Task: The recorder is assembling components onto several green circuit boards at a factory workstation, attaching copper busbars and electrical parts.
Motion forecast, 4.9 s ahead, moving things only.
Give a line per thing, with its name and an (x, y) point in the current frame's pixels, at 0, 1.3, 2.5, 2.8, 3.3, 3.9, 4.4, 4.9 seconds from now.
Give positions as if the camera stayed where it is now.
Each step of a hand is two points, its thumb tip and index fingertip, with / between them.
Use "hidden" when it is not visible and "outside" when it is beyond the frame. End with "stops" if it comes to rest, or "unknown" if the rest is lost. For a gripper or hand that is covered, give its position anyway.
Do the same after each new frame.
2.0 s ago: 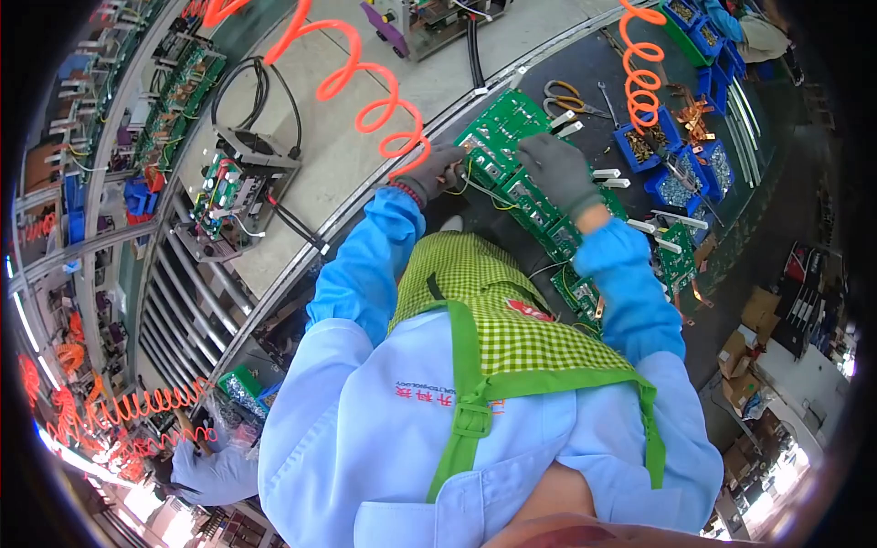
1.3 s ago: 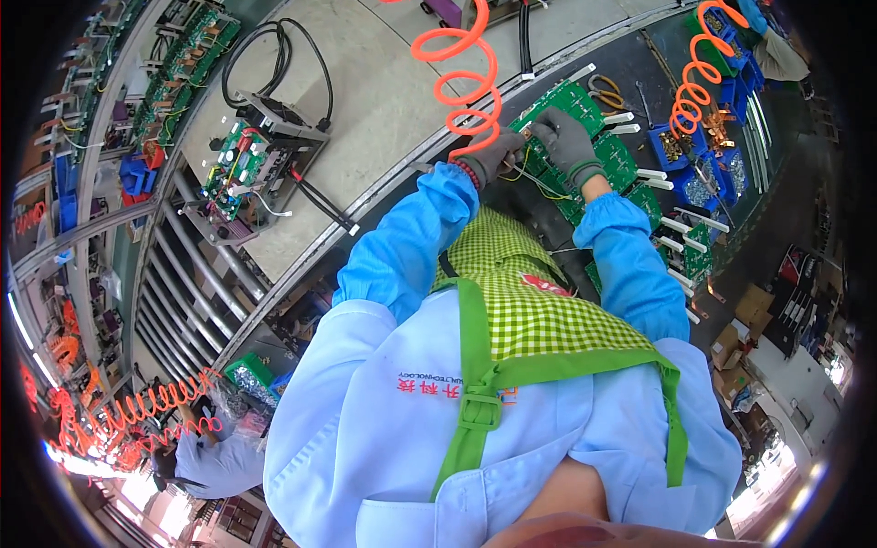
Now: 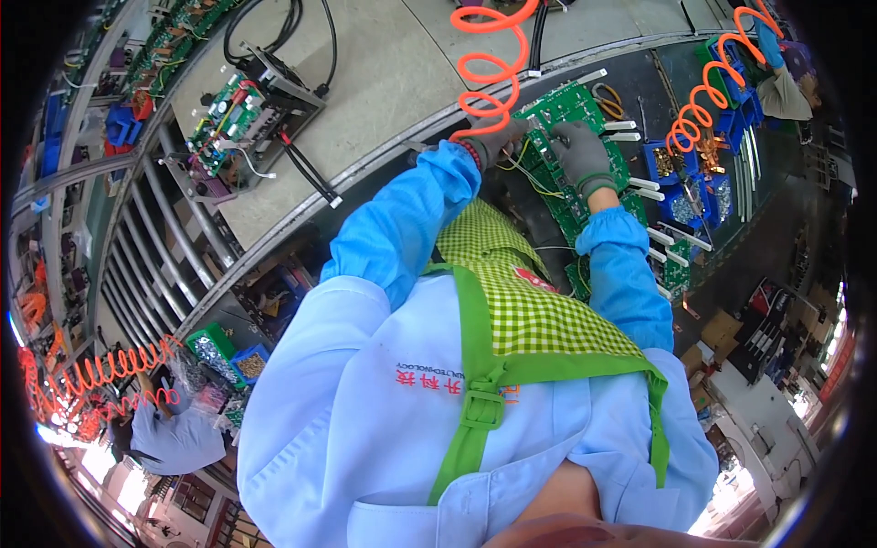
left hand: (528, 124)/(521, 135) (515, 122)/(513, 134) (513, 131)/(515, 134) (514, 133)/(516, 136) (516, 130)/(515, 134) (510, 127)/(511, 133) (490, 137)/(494, 133) (531, 240)/(533, 246)
right hand: (557, 141)/(557, 129) (523, 135)/(523, 129) (523, 132)/(527, 125) (522, 131)/(526, 124) (534, 137)/(533, 129) (535, 140)/(531, 123) (566, 189)/(567, 181) (656, 306)/(658, 302)

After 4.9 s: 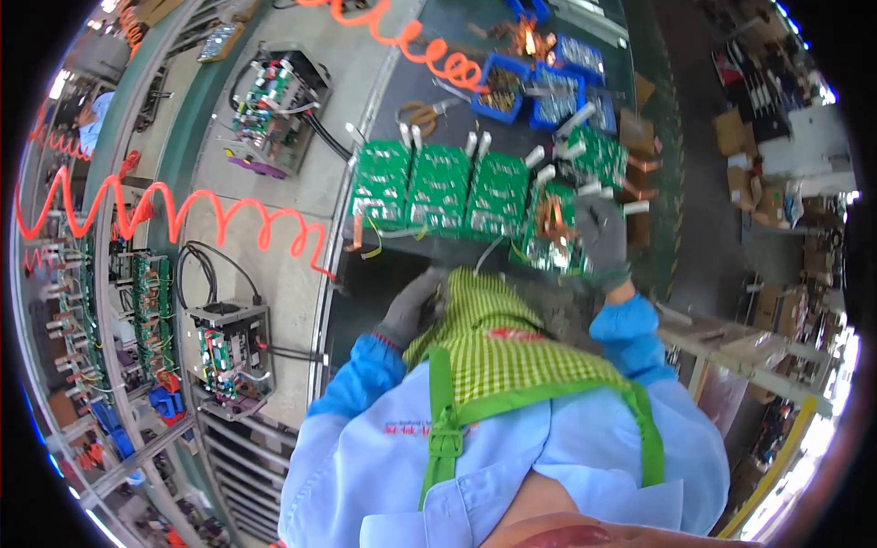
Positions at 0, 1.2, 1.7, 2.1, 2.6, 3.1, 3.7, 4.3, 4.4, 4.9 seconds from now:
bent copper busbar: hidden (573, 209) (478, 233) (418, 219) (399, 224) (404, 233) hidden hidden hidden hidden
left hand: (435, 280)/(447, 279) (400, 238)/(410, 237) (392, 218)/(395, 218) (394, 221)/(397, 218) (394, 222)/(400, 216) (418, 237)/(407, 218) (388, 228)/(393, 231) (381, 238)/(383, 242) (377, 244)/(378, 247) (378, 239)/(380, 240)
right hand: (583, 211)/(582, 204) (576, 230)/(569, 223) (485, 258)/(478, 246) (437, 243)/(434, 235) (413, 241)/(410, 233) (412, 250)/(406, 242) (597, 79)/(595, 74) (567, 125)/(563, 125) (560, 123)/(558, 122) (590, 120)/(590, 118)

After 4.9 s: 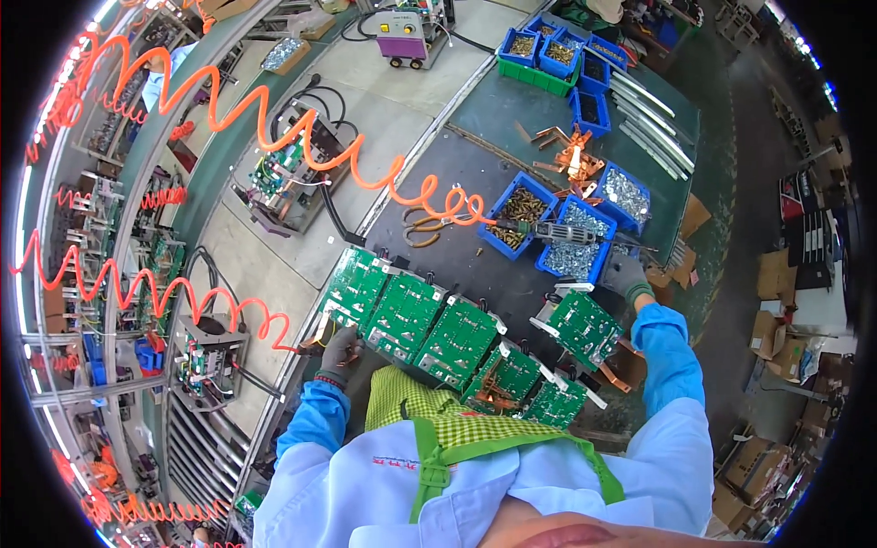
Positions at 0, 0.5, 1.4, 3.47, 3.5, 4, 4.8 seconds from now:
left hand: (351, 328)/(354, 328) (348, 328)/(350, 330) (370, 339)/(372, 329) (372, 335)/(377, 327) (372, 333)/(377, 327) (369, 331)/(375, 327) (369, 340)/(371, 332)
right hand: (610, 269)/(611, 266) (607, 272)/(607, 267) (361, 335)/(358, 324) (367, 322)/(371, 314) (367, 321)/(372, 314) (364, 322)/(367, 315) (358, 330)/(365, 317)

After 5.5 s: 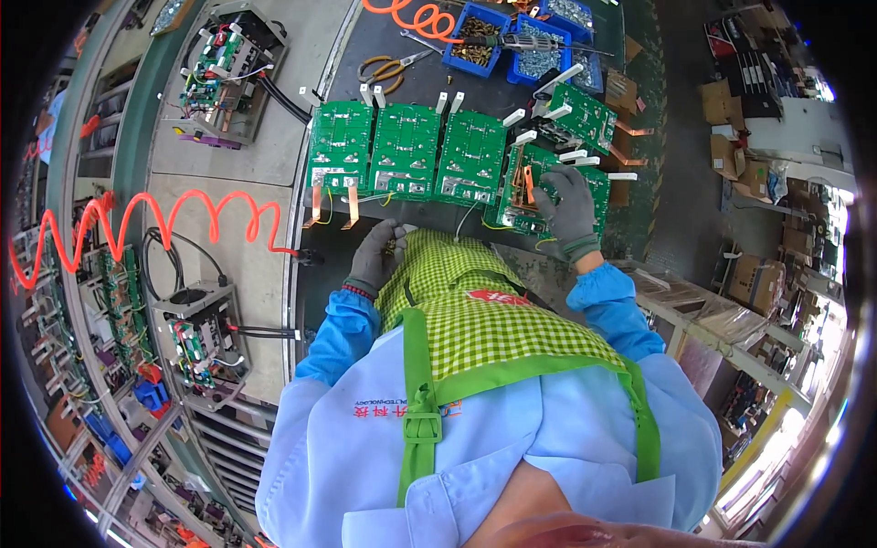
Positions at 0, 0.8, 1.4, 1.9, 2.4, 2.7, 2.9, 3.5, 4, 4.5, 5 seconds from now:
bent copper busbar: hidden (533, 157) (419, 198) (398, 206) (392, 202) hidden hidden hidden hidden hidden hidden
left hand: (386, 225)/(394, 225) (378, 193)/(384, 192) (389, 185)/(396, 183) (405, 196)/(404, 190) (388, 186)/(394, 196) (376, 199)/(378, 208) (373, 205)/(373, 215) (370, 203)/(375, 210) (378, 194)/(380, 207) (387, 187)/(389, 197) (390, 185)/(393, 198)
right hand: (539, 192)/(548, 179) (540, 178)/(545, 168) (437, 217)/(436, 208) (404, 223)/(402, 213) (584, 71)/(582, 64) (598, 85)/(594, 81) (580, 90)/(576, 84) (556, 74)/(552, 70) (545, 80)/(542, 80) (550, 72)/(545, 69) (559, 73)/(557, 65)

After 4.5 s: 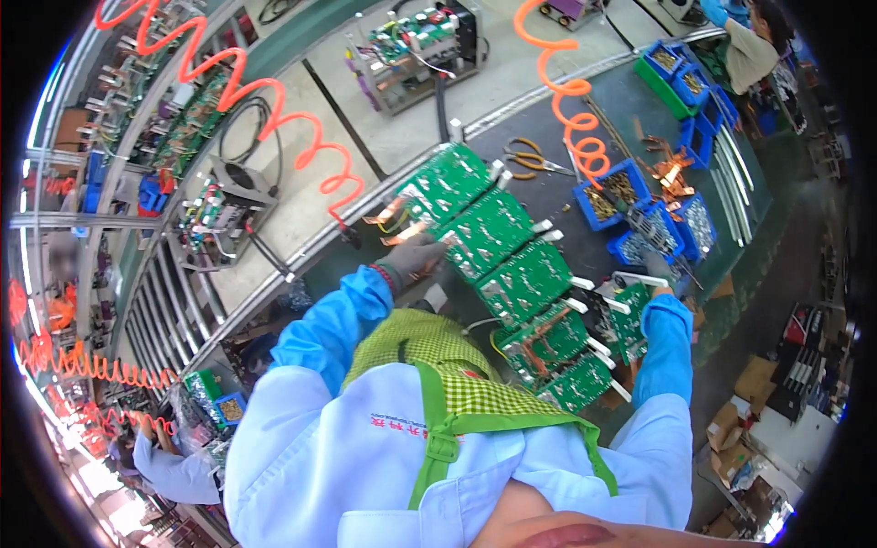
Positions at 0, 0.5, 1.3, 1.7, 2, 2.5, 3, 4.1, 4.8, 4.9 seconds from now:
left hand: (447, 244)/(442, 251) (450, 244)/(444, 256) (457, 259)/(456, 259) (455, 250)/(455, 258) (456, 250)/(457, 257) (458, 250)/(455, 258) (455, 250)/(454, 259) (459, 255)/(458, 258) (446, 278)/(462, 262) (448, 273)/(459, 254)
right hand: (643, 257)/(641, 251) (648, 263)/(653, 256) (453, 240)/(456, 232) (465, 236)/(470, 230) (459, 245)/(463, 239) (458, 242)/(459, 234) (460, 247)/(462, 236) (458, 242)/(461, 237) (454, 243)/(466, 238) (452, 244)/(461, 240)

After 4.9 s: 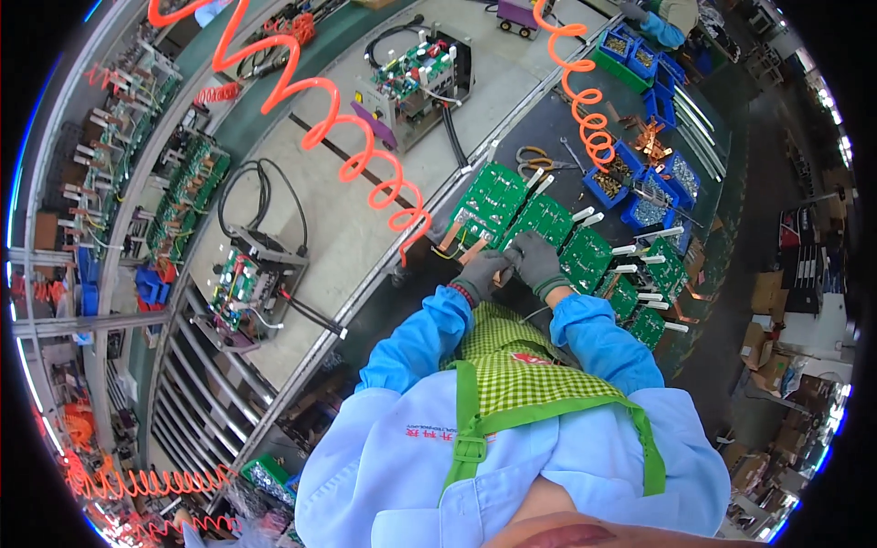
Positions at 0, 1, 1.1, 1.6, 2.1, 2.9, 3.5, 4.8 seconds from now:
left hand: (505, 281)/(512, 261) (504, 275)/(509, 268) (500, 272)/(504, 265) (499, 271)/(503, 268) (499, 273)/(507, 267) (502, 273)/(509, 264) (507, 258)/(509, 259) (507, 269)/(511, 269)

